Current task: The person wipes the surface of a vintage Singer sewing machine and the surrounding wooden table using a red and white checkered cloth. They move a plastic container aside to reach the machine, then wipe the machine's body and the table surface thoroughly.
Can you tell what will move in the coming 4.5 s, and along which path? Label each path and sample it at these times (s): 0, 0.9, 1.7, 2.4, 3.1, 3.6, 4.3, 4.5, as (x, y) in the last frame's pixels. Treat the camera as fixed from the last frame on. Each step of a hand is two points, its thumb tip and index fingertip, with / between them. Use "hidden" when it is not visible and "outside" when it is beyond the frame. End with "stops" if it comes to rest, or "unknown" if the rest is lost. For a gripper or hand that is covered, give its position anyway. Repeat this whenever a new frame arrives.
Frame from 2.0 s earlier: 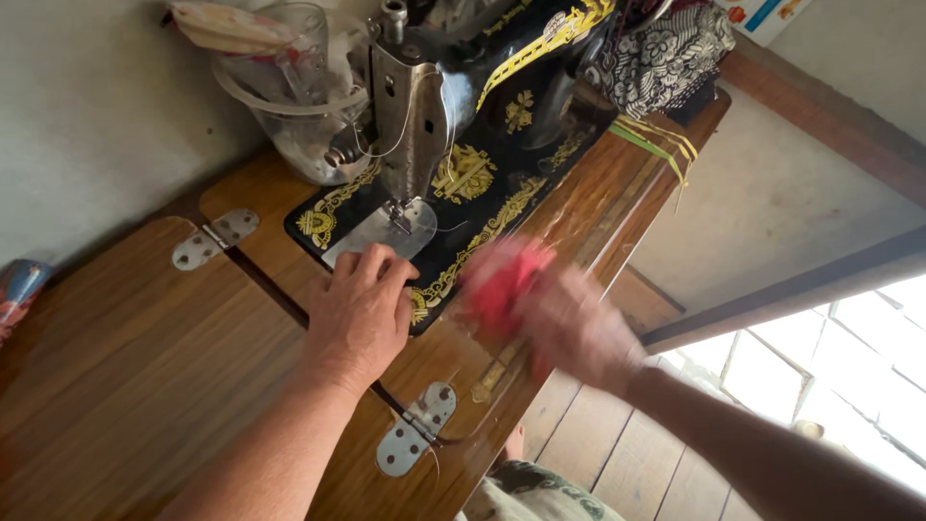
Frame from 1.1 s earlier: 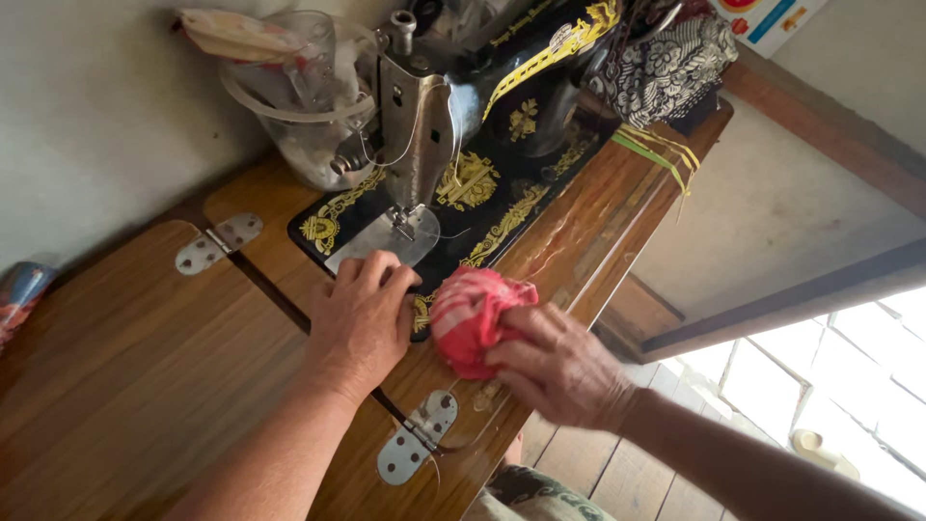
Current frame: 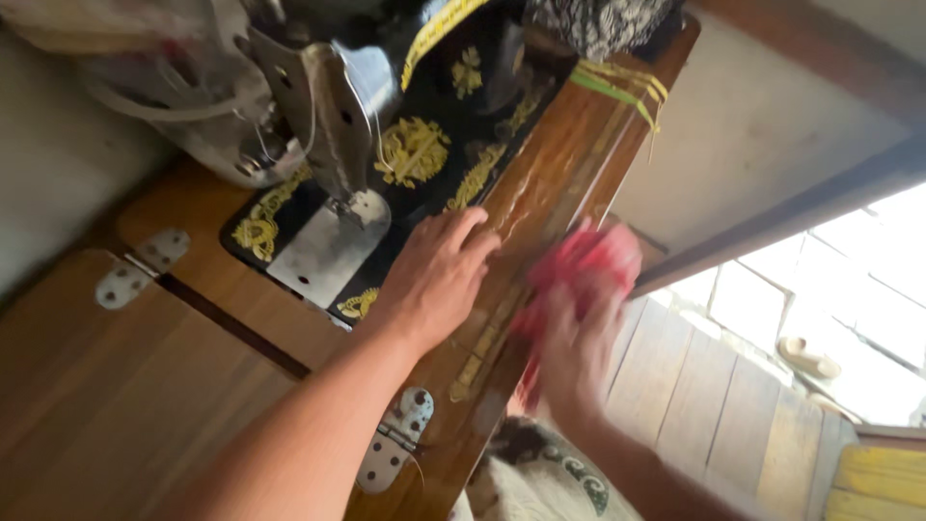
red and white checkered cloth: (583, 278) (551, 310) (633, 106) (539, 102) (188, 400) (103, 446) (149, 430) (135, 439)
left hand: (480, 266)/(490, 243) (550, 219)/(554, 186) (558, 190)/(563, 162) (574, 182)/(567, 144) (210, 442)/(138, 458) (167, 503)/(76, 478) (151, 500)/(111, 423) (179, 482)/(104, 404)
right hand: (558, 292)/(579, 276) (558, 300)/(561, 287) (601, 156)/(604, 127) (544, 170)/(536, 121) (306, 439)/(228, 421) (262, 377)/(213, 361) (278, 374)/(211, 353) (267, 394)/(219, 394)

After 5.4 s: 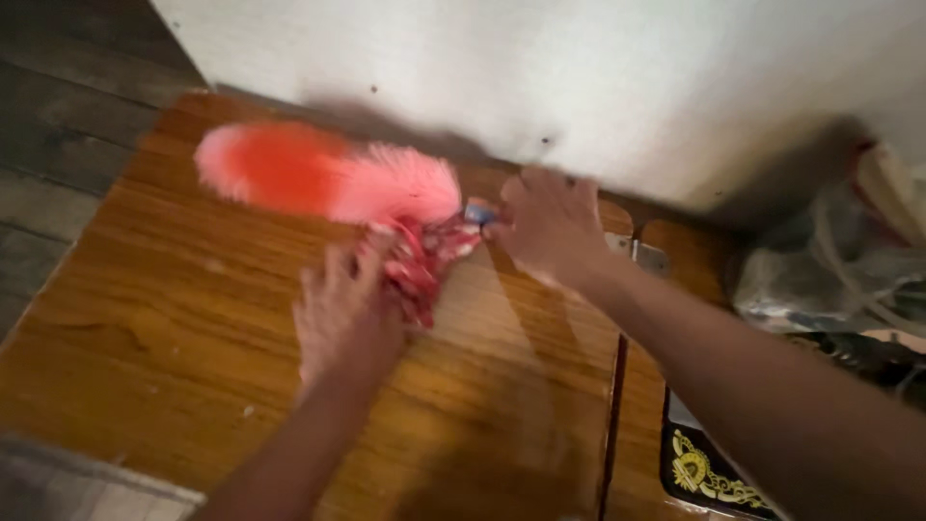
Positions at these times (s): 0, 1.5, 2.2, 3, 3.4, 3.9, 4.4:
red and white checkered cloth: (411, 265) (567, 245) (559, 252) (499, 247) (547, 330) (497, 350) (393, 354)
pink and orange feather duster: (383, 185) (728, 404) stops
left hand: (393, 310)/(395, 253) (524, 291)/(544, 272) (551, 249)/(557, 212) (479, 278)/(491, 227) (506, 321)/(544, 292) (473, 388)/(503, 327) (359, 355)/(394, 334)
right hand: (487, 226)/(508, 219) (639, 340)/(646, 301) (638, 327)/(641, 297) (635, 329)/(632, 303) (638, 327)/(634, 302) (606, 327)/(607, 300) (522, 335)/(532, 302)

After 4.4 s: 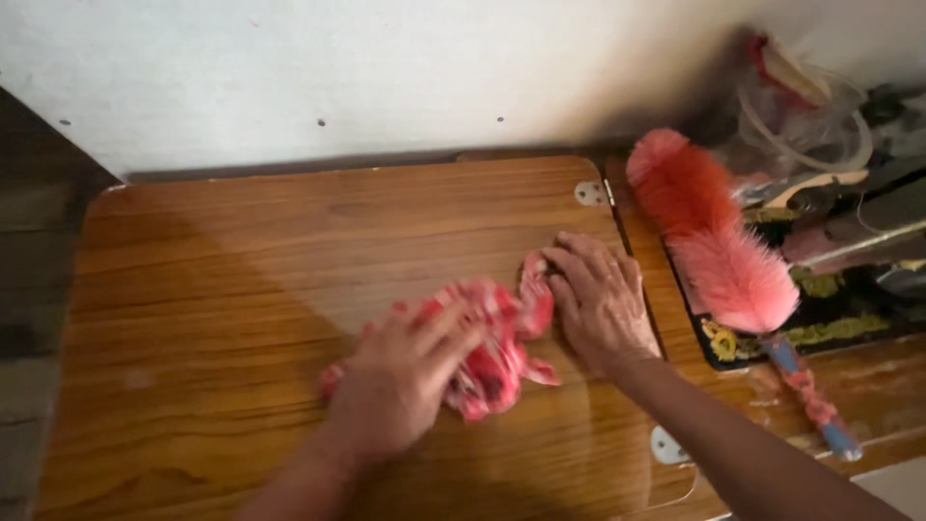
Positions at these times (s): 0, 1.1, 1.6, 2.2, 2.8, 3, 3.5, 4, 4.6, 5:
red and white checkered cloth: (477, 344) (454, 332) (514, 343) (579, 422) (498, 345) (328, 230) (359, 194) (290, 193) (372, 229) (314, 239)
left hand: (444, 362)/(473, 326) (411, 353)/(443, 318) (496, 366)/(496, 311) (558, 440)/(576, 403) (453, 342)/(474, 314) (368, 259)/(346, 216) (411, 233)/(406, 184) (336, 231)/(296, 172) (385, 263)/(374, 219) (334, 277)/(322, 245)
right hand: (557, 281)/(552, 250) (561, 279)/(556, 248) (565, 276)/(554, 246) (576, 275)/(561, 254) (566, 284)/(557, 256) (566, 286)/(555, 260) (567, 288)/(558, 262) stops

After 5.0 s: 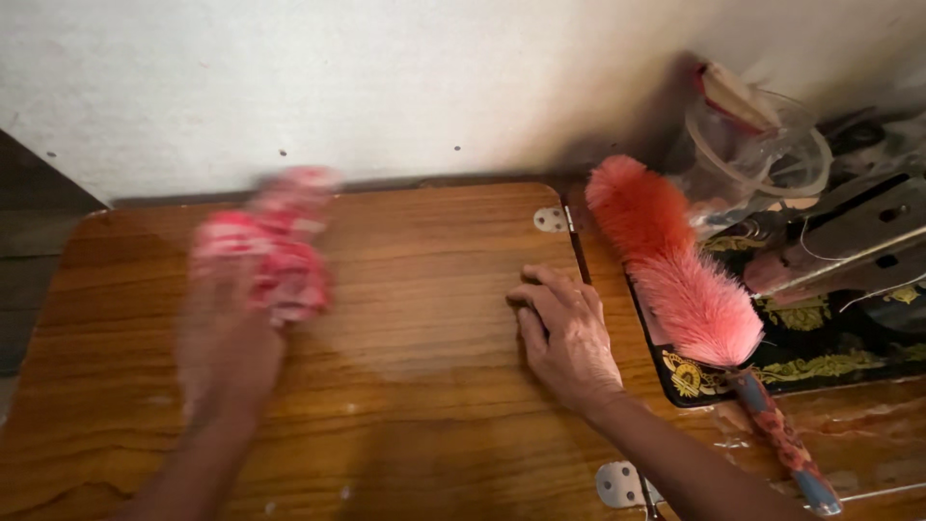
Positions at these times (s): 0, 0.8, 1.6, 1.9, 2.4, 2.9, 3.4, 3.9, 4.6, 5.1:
red and white checkered cloth: (269, 258) (416, 322) (385, 205) (476, 262) (460, 335) (450, 340) (434, 372) (473, 297) (223, 275) (152, 301)
left hand: (287, 296)/(277, 264) (375, 356)/(387, 314) (391, 250)/(402, 206) (429, 272)/(456, 250) (421, 346)/(429, 309) (400, 360)/(421, 327) (385, 392)/(399, 347) (426, 315)/(456, 272) (246, 319)/(239, 300) (145, 359)/(145, 319)
right hand: (527, 316)/(519, 296) (526, 312)/(518, 290) (530, 312)/(523, 291) (532, 312)/(528, 290) (528, 308)/(523, 292) (532, 310)/(526, 289) (530, 308)/(524, 288) (531, 312)/(525, 293) (527, 308)/(521, 290) (317, 373)/(308, 344)

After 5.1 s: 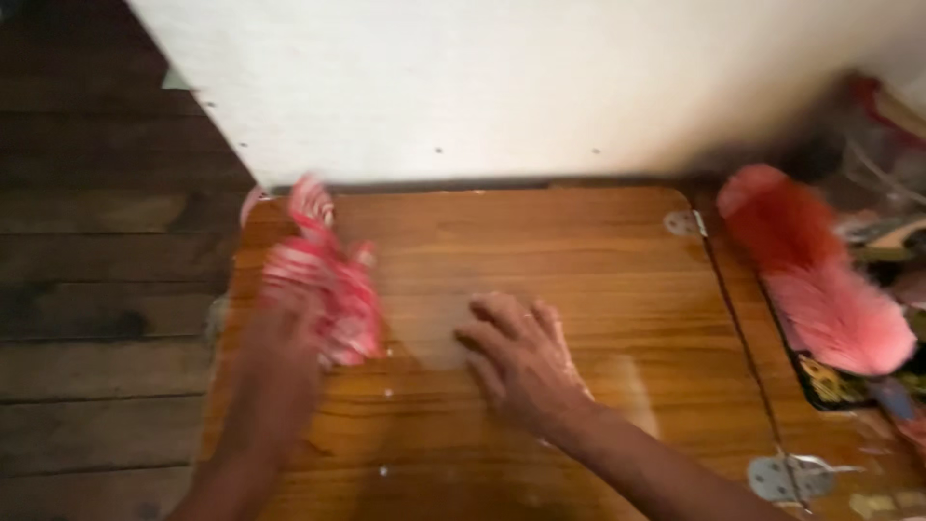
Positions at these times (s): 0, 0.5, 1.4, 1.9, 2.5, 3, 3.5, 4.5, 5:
red and white checkered cloth: (321, 287) (321, 332) (295, 216) (334, 265) (364, 415) (342, 424) (381, 352) (536, 271) (590, 251)
left hand: (318, 338)/(314, 303) (288, 378)/(302, 324) (296, 259)/(299, 218) (295, 297)/(312, 261) (322, 452)/(359, 408) (298, 430)/(320, 391) (342, 361)/(361, 336) (509, 309)/(536, 274) (584, 288)/(605, 276)
right hand: (472, 361)/(462, 333) (408, 348)/(392, 316) (411, 345)/(398, 315) (411, 346)/(396, 314) (413, 341)/(401, 309) (424, 328)/(413, 302) (513, 318)/(506, 291) (671, 331)/(657, 303) (698, 319)/(702, 284)

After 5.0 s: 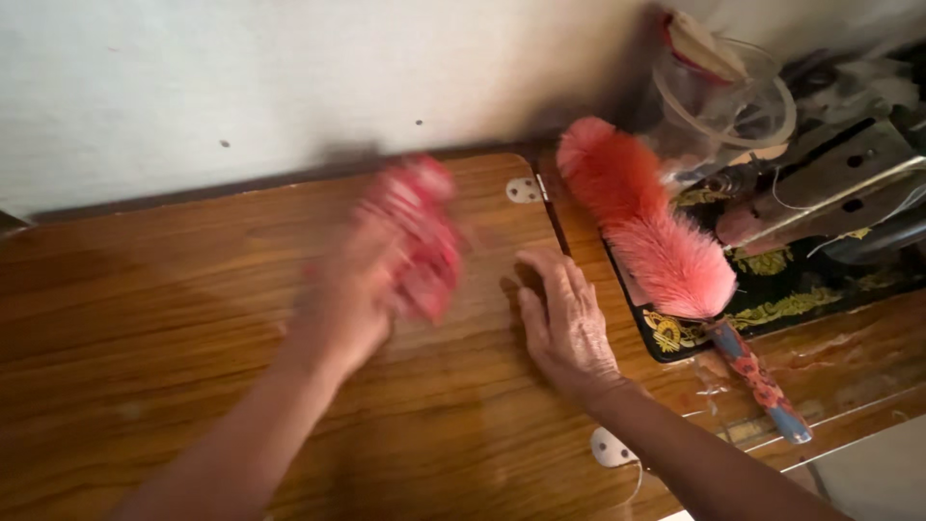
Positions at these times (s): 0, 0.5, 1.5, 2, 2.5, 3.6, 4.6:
red and white checkered cloth: (411, 239) (423, 221) (431, 172) (412, 206) (324, 227) (102, 265) (224, 368)
left hand: (410, 280)/(431, 263) (408, 271)/(426, 232) (429, 207)/(441, 178) (404, 263)/(418, 221) (330, 279)/(329, 227) (108, 304)/(106, 278) (185, 433)/(209, 394)
right hand: (529, 292)/(525, 256) (573, 279)/(568, 250) (586, 281)/(577, 257) (587, 280)/(578, 258) (576, 280)/(568, 255) (388, 317)/(393, 275) (399, 322)/(401, 283)

